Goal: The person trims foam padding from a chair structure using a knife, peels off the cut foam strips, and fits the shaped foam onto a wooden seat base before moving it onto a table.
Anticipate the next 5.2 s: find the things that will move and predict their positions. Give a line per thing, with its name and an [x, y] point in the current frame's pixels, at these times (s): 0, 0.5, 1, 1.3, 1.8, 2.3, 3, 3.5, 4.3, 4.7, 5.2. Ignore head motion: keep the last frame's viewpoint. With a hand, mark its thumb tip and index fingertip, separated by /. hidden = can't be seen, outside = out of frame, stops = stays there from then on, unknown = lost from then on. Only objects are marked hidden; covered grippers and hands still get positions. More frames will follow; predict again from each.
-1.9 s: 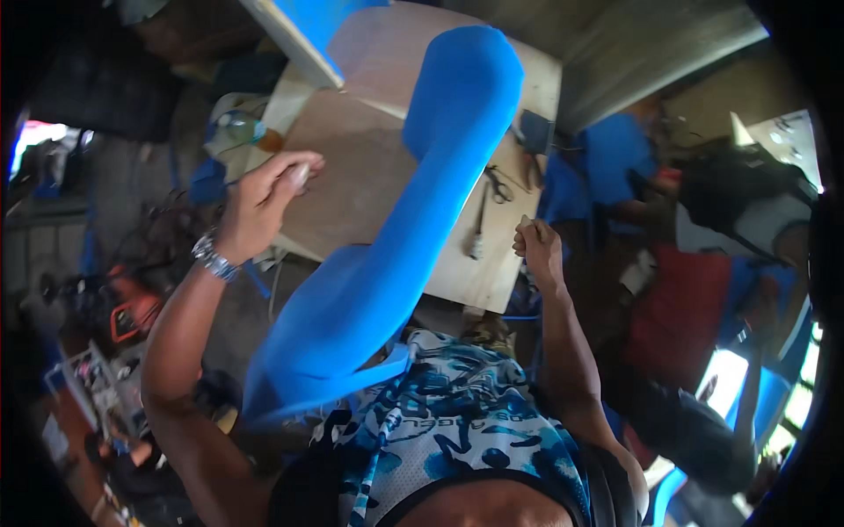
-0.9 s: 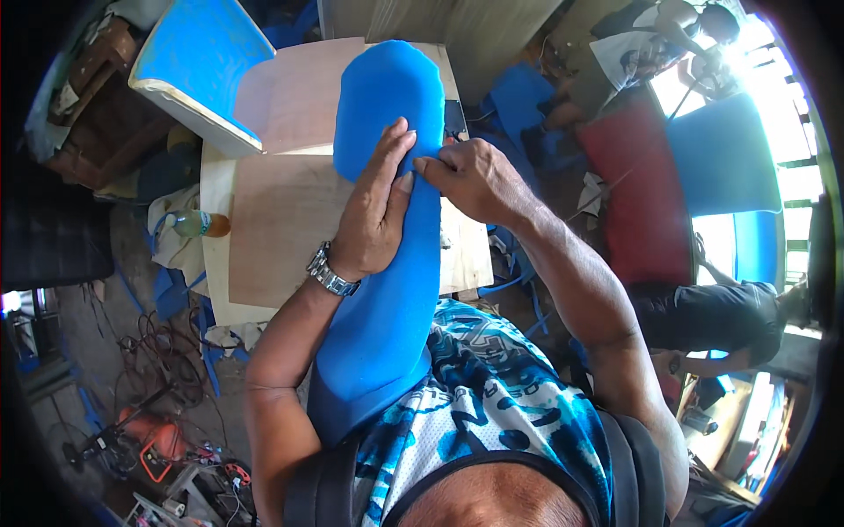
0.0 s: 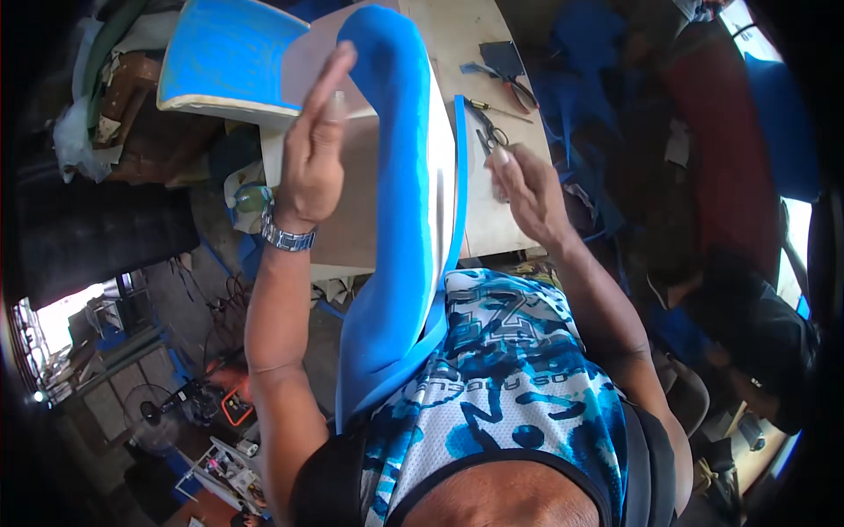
long knife with a taped handle: [483, 142] [483, 142] [483, 142] [483, 142] [483, 142] [480, 190] [404, 373] [380, 371] [364, 303] [360, 310] [351, 297]
long blue foam offcut strip: [415, 353] [415, 353] [415, 353] [415, 353] [415, 353] [361, 303] [244, 355] [279, 376] [305, 320] [309, 328] [322, 341]
left hand: [341, 109]/[354, 57] [199, 78]/[211, 36] [172, 244]/[184, 190] [370, 363]/[331, 306] [431, 295]/[398, 286] [436, 329]/[413, 309] [251, 382]/[224, 378] [262, 352]/[252, 360] [293, 321]/[255, 310] [316, 321]/[281, 318] [321, 324]/[296, 323]
right hand: [499, 155]/[490, 168] [208, 65]/outside [388, 92]/[390, 53] [478, 82]/[466, 83] [471, 174]/[484, 161] [496, 210]/[506, 201] [414, 280]/[412, 261] [380, 294]/[382, 270] [358, 283]/[350, 266] [360, 298]/[357, 276] [352, 292]/[347, 272]

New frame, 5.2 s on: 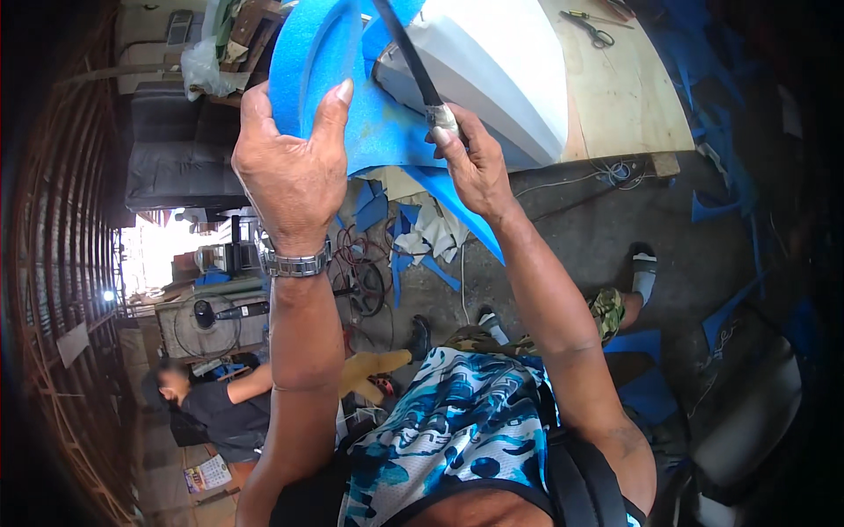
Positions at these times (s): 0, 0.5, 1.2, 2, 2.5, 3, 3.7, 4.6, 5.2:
long knife with a taped handle: [418, 71] [398, 76] [394, 80] [424, 100] [442, 120] [414, 123] [392, 117] [478, 149] [418, 140]
long blue foam offcut strip: [314, 72] [308, 82] [322, 111] [341, 117] [339, 119] [341, 108] [352, 117] [381, 95] [347, 128]
left hand: [343, 88]/[301, 84] [333, 89]/[293, 92] [325, 90]/[293, 96] [323, 88]/[293, 93] [305, 92]/[274, 100] [418, 176]/[389, 166] [380, 126]/[368, 126] [436, 144]/[431, 153] [419, 141]/[419, 154]
right hand: [440, 133]/[438, 109] [433, 123]/[431, 104] [435, 125]/[430, 105] [457, 133]/[460, 113] [470, 150]/[478, 130] [484, 150]/[488, 126] [468, 136]/[468, 112] [522, 167]/[524, 147] [486, 154]/[482, 130]

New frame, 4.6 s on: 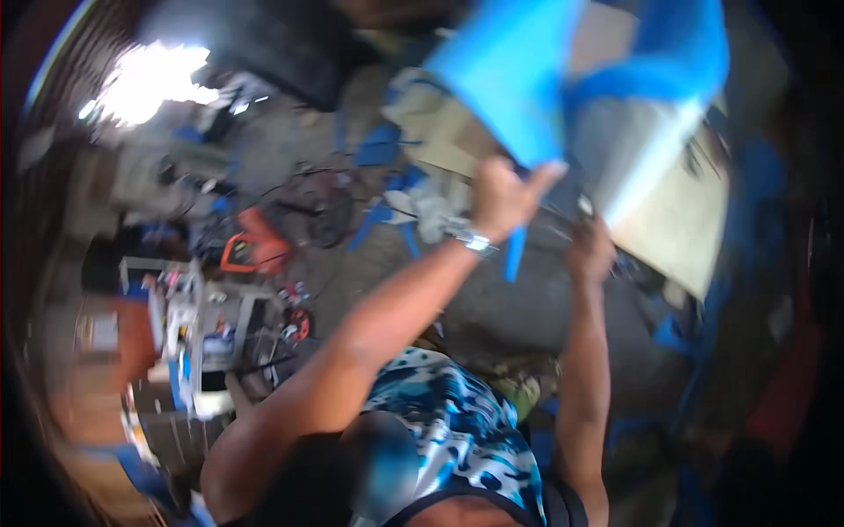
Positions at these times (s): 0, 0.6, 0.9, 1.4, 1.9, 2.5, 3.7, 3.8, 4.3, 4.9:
long knife with a taped handle: [584, 203] [544, 157] [556, 188] [557, 194] [561, 207] [549, 203] [539, 198] [539, 197] [545, 214] [595, 374]
long blue foam offcut strip: [508, 79] [445, 80] [451, 90] [500, 62] [447, 88] [413, 107] [396, 123] [400, 125] [411, 136] [367, 201]
left hand: [539, 165]/[521, 166] [526, 151]/[511, 160] [528, 151]/[512, 149] [532, 157]/[516, 142] [527, 169]/[517, 169] [519, 172]/[507, 173] [517, 181]/[507, 184] [516, 182]/[506, 183] [517, 186]/[507, 183] [415, 262]/[410, 258]
right hand: [567, 215]/[579, 200] [550, 188]/[562, 167] [560, 215]/[571, 201] [562, 224]/[574, 212] [561, 226]/[572, 212] [553, 227]/[563, 214] [547, 227]/[556, 216] [548, 224]/[556, 211] [551, 236]/[557, 224] [594, 404]/[607, 394]

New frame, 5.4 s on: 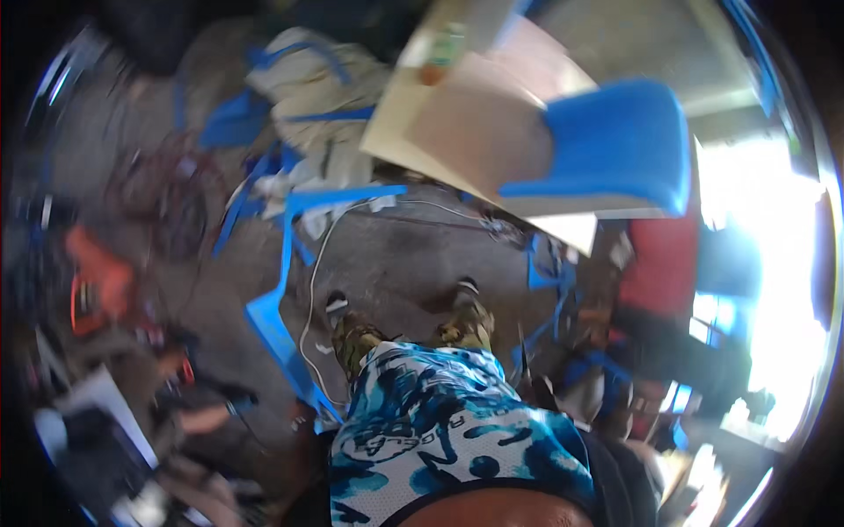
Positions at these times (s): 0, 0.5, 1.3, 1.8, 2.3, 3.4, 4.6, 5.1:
long knife with a taped handle: [522, 348] [462, 332] [406, 365] [388, 393] [374, 414] [551, 246] hidden hidden
long blue foam offcut strip: [273, 323] [209, 271] [222, 64] [249, 113] stops
left hand: [310, 406]/[304, 405] [199, 251]/[188, 259] [305, 90]/[306, 88] [648, 151]/[656, 149] [667, 206]/[667, 164] [711, 201]/[712, 190] [554, 106]/[541, 115] [533, 167]/[521, 168]
right hand: [519, 362]/[525, 362] [459, 357]/[463, 363] [388, 373]/[384, 380] [315, 393]/[310, 396] [356, 422]/[353, 422] [562, 258]/[556, 262] [671, 158]/[651, 146] [654, 146]/[664, 128]

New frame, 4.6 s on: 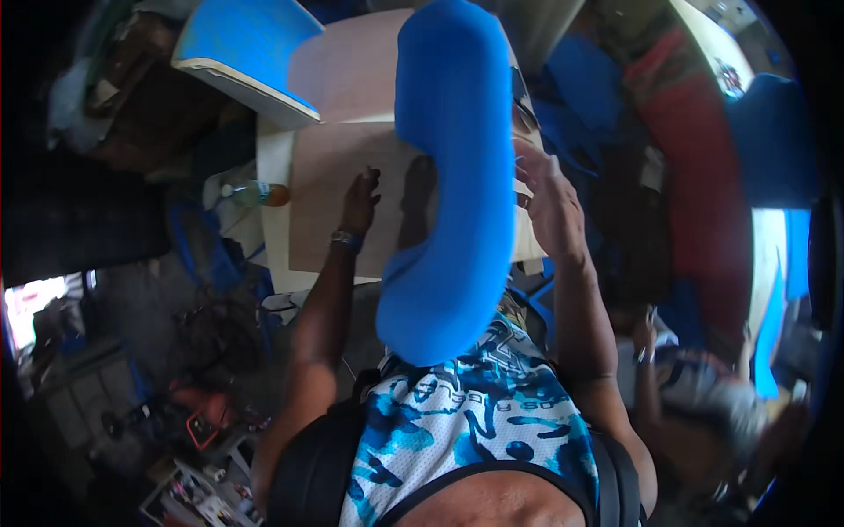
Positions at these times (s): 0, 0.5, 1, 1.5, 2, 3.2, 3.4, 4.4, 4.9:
left hand: [364, 172]/[378, 172] [415, 220]/[416, 216] [378, 238]/[382, 241] [365, 289]/[359, 297] [366, 286]/[360, 289] [409, 278]/[399, 276] [416, 287]/[407, 284] [426, 95]/[431, 77] [447, 103]/[442, 65]
right hand: [554, 159]/[513, 148] [490, 176]/[499, 119] [541, 133]/[559, 78] [622, 157]/[630, 136] [487, 381]/[489, 385] [502, 378]/[500, 378] [509, 380]/[506, 381] [545, 93]/[523, 94] [491, 109]/[480, 98]

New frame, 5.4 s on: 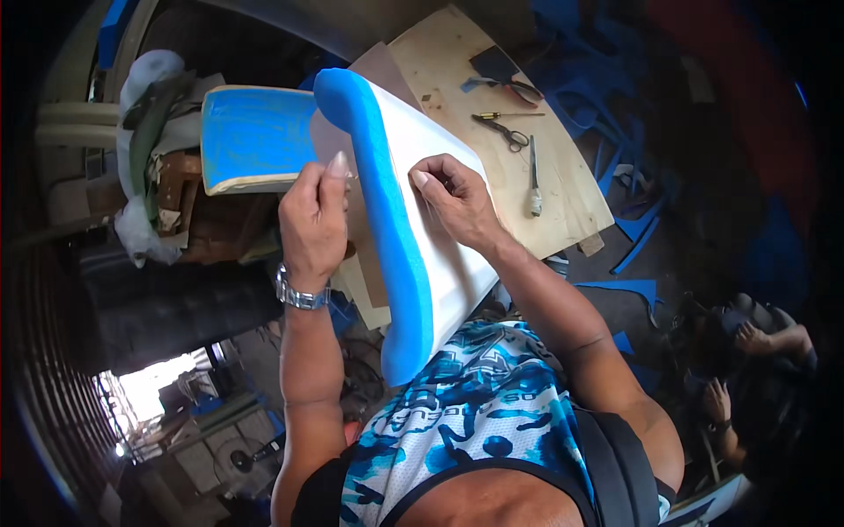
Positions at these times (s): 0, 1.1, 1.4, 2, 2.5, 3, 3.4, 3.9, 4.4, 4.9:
left hand: [340, 162]/[341, 193] [371, 153]/[380, 177] [415, 149]/[386, 176] [395, 143]/[387, 96] [537, 333]/[515, 281] [552, 333]/[547, 283] [490, 374]/[533, 338] [293, 251]/[327, 207] [420, 361]/[416, 359] [401, 343]/[397, 338]
right hand: [418, 174]/[415, 175] [415, 181]/[416, 183] [422, 180]/[421, 177] [433, 147]/[430, 138] [203, 192]/[189, 133] [272, 117]/[230, 63] [398, 164]/[404, 102] [385, 168]/[378, 113] [348, 195]/[346, 156] [581, 363]/[583, 363]

